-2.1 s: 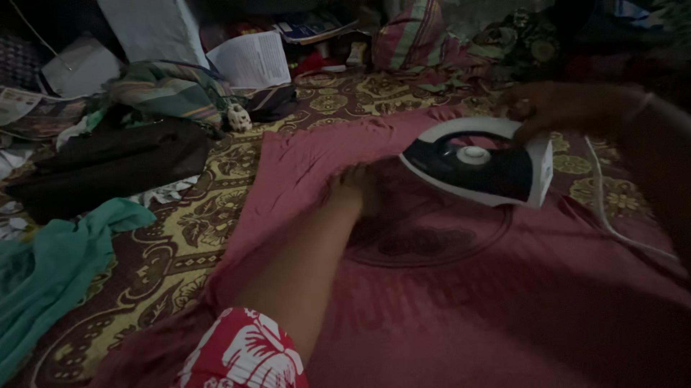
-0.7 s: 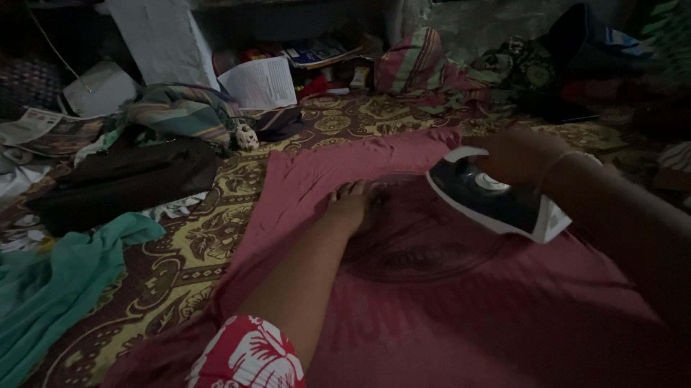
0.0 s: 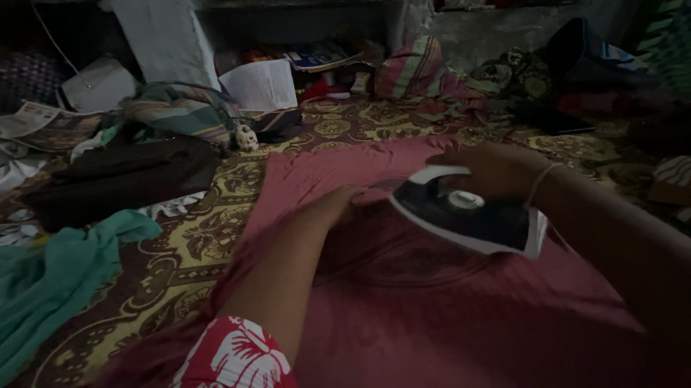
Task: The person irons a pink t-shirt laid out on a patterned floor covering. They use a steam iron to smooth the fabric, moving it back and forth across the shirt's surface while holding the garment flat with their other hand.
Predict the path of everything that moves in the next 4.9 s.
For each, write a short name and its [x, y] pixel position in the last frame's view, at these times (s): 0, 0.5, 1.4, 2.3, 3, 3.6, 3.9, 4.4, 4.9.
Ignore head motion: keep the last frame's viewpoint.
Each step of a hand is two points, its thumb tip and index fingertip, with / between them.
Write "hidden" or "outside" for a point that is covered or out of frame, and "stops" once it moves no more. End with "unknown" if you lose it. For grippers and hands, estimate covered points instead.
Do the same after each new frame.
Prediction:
black and white iron: [468, 211] [446, 214] [435, 218] [462, 216] [433, 219] [397, 207] [384, 199] [443, 191] [387, 179]
left hand: [353, 208]/[368, 190] [402, 157]/[405, 151] [408, 208]/[429, 180] [433, 214]/[433, 187] [400, 210]/[399, 189] [360, 194]/[358, 174] [341, 188]/[339, 179] [393, 211]/[394, 182] [319, 220]/[316, 197]
right hand: [440, 185]/[429, 160] [434, 196]/[422, 164] [486, 197]/[474, 186] [516, 191]/[499, 169] [482, 189]/[476, 176] [437, 179]/[426, 160] [415, 197]/[408, 162] [478, 173]/[476, 143] [415, 162]/[411, 139]

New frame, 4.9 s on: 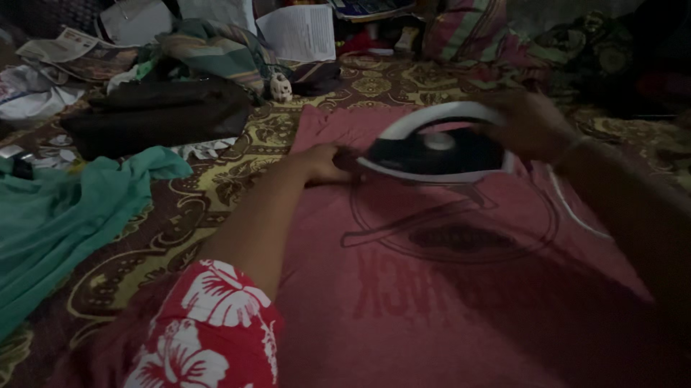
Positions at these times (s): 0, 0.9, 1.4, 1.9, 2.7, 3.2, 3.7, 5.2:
black and white iron: [437, 147] [396, 146] [506, 133] [428, 152] [428, 155] [420, 155] [389, 186] [404, 194]
left hand: [358, 182]/[356, 159] [313, 116]/[316, 125] [325, 111]/[335, 135] [336, 117]/[338, 137] [312, 160]/[328, 145] [292, 157]/[311, 145] [295, 161]/[315, 140] [300, 202]/[309, 189]
right hand: [474, 131]/[472, 105] [424, 128]/[420, 101] [544, 119]/[551, 103] [467, 134]/[462, 107] [461, 142]/[460, 116] [449, 138]/[447, 112] [424, 168]/[418, 136] [445, 179]/[437, 145]

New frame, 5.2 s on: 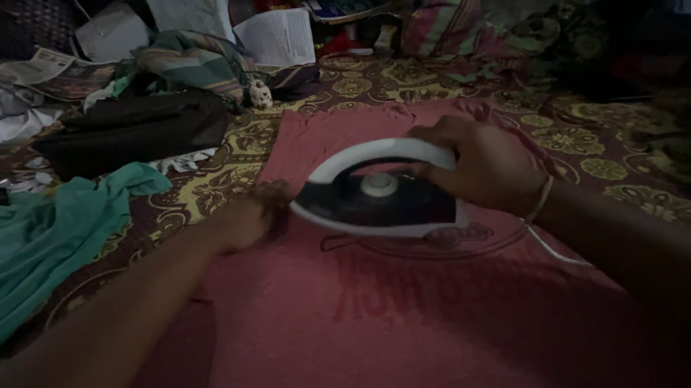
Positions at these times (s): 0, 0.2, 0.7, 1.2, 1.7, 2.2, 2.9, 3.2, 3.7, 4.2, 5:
black and white iron: [380, 191] [365, 206] [393, 172] [343, 230] [415, 180] [563, 164] [498, 195] [551, 172] [475, 229] [533, 178] [501, 204]
left hand: [283, 207]/[292, 193] [264, 202]/[270, 178] [253, 202]/[260, 181] [252, 199]/[263, 180] [253, 199]/[264, 179] [257, 198]/[268, 189] [351, 234]/[354, 204] [353, 228]/[350, 198] [339, 213]/[340, 188] [343, 211]/[337, 190] [337, 221]/[336, 193]
right hand: [418, 173]/[408, 140] [400, 191]/[388, 151] [425, 157]/[421, 123] [384, 219]/[377, 174] [444, 164]/[440, 135] [594, 142]/[606, 128] [544, 194]/[562, 162] [587, 170]/[618, 130] [528, 219]/[532, 174] [569, 176]/[598, 135] [554, 202]/[571, 155]

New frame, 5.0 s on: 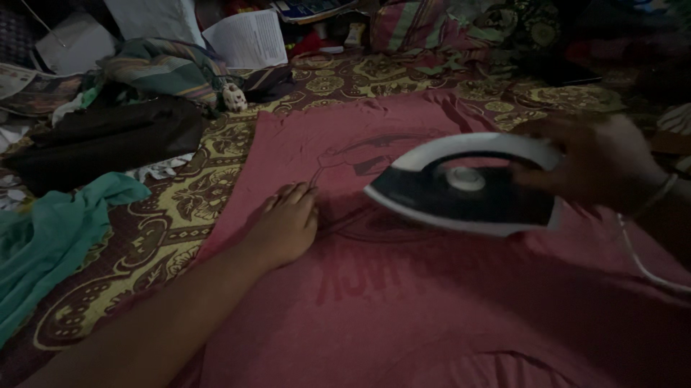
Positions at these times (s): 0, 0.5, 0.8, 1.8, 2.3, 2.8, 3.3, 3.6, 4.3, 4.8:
black and white iron: [465, 186] [467, 191] [426, 238] [441, 209] [441, 210] [409, 252] [469, 219] [441, 253] [504, 202] [481, 234]
left hand: [313, 215]/[311, 187] [305, 211]/[310, 185] [290, 196]/[289, 174] [313, 213]/[310, 186] [312, 213]/[307, 185] [312, 209]/[311, 190] [321, 250]/[313, 208] [302, 266]/[315, 224] [309, 255]/[311, 225] outside/[441, 355]
right hand: [511, 180]/[523, 136] [491, 186]/[518, 146] [472, 227]/[472, 179] [479, 202]/[501, 157] [422, 195]/[405, 148] [404, 232]/[372, 194] [451, 200]/[451, 168] [428, 235]/[426, 207] [481, 175]/[493, 146] [466, 211]/[467, 192]

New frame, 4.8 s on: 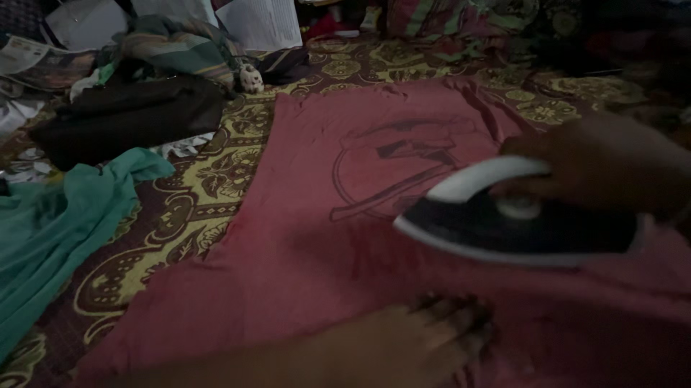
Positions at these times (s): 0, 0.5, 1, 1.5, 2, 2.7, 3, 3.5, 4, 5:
black and white iron: [518, 216] [531, 181] [477, 235] [553, 197] [582, 166] [587, 172] [638, 168] [478, 159] [623, 143] [589, 141]
left hand: outside/[480, 330] [452, 387]/[488, 334] [341, 218]/[339, 182] [335, 218]/[337, 184] [339, 218]/[338, 183] [343, 218]/[324, 179] [342, 218]/[326, 179] [347, 214]/[334, 174] [346, 218]/[331, 177] [423, 195]/[409, 165]
right hand: [506, 192]/[504, 174] [526, 161]/[543, 134] [472, 214]/[475, 207] [518, 170]/[543, 149] [563, 124]/[593, 96] [602, 158]/[574, 132] [635, 126]/[631, 88] [467, 129]/[472, 96] [585, 106]/[614, 80] [595, 124]/[588, 92]

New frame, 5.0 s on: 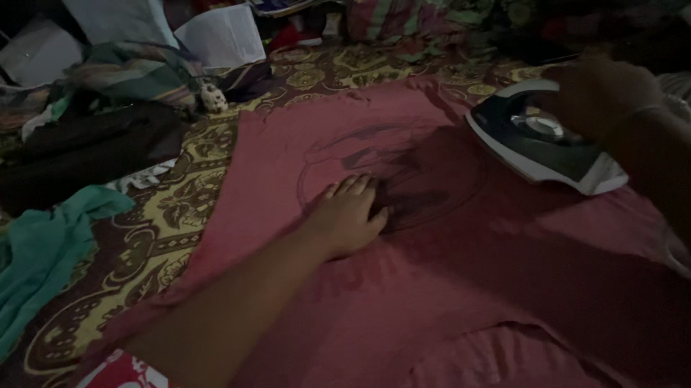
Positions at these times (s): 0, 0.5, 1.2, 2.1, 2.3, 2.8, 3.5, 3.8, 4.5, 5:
black and white iron: [544, 139] [474, 186] [500, 160] [507, 176] [469, 209] [521, 165] [486, 191] [525, 161] [480, 180] [506, 159]
left hand: [386, 212]/[371, 182] [376, 208]/[375, 183] [378, 210]/[373, 185] [361, 210]/[346, 177] [358, 198]/[344, 178] stops
right hand: [547, 122]/[536, 91] [454, 163]/[453, 114] [482, 129]/[488, 86] [481, 145]/[489, 122] [452, 181]/[454, 146] [486, 138]/[512, 114] [464, 165]/[500, 162] [492, 132]/[526, 102] [454, 156]/[483, 133] [492, 133]/[519, 105]

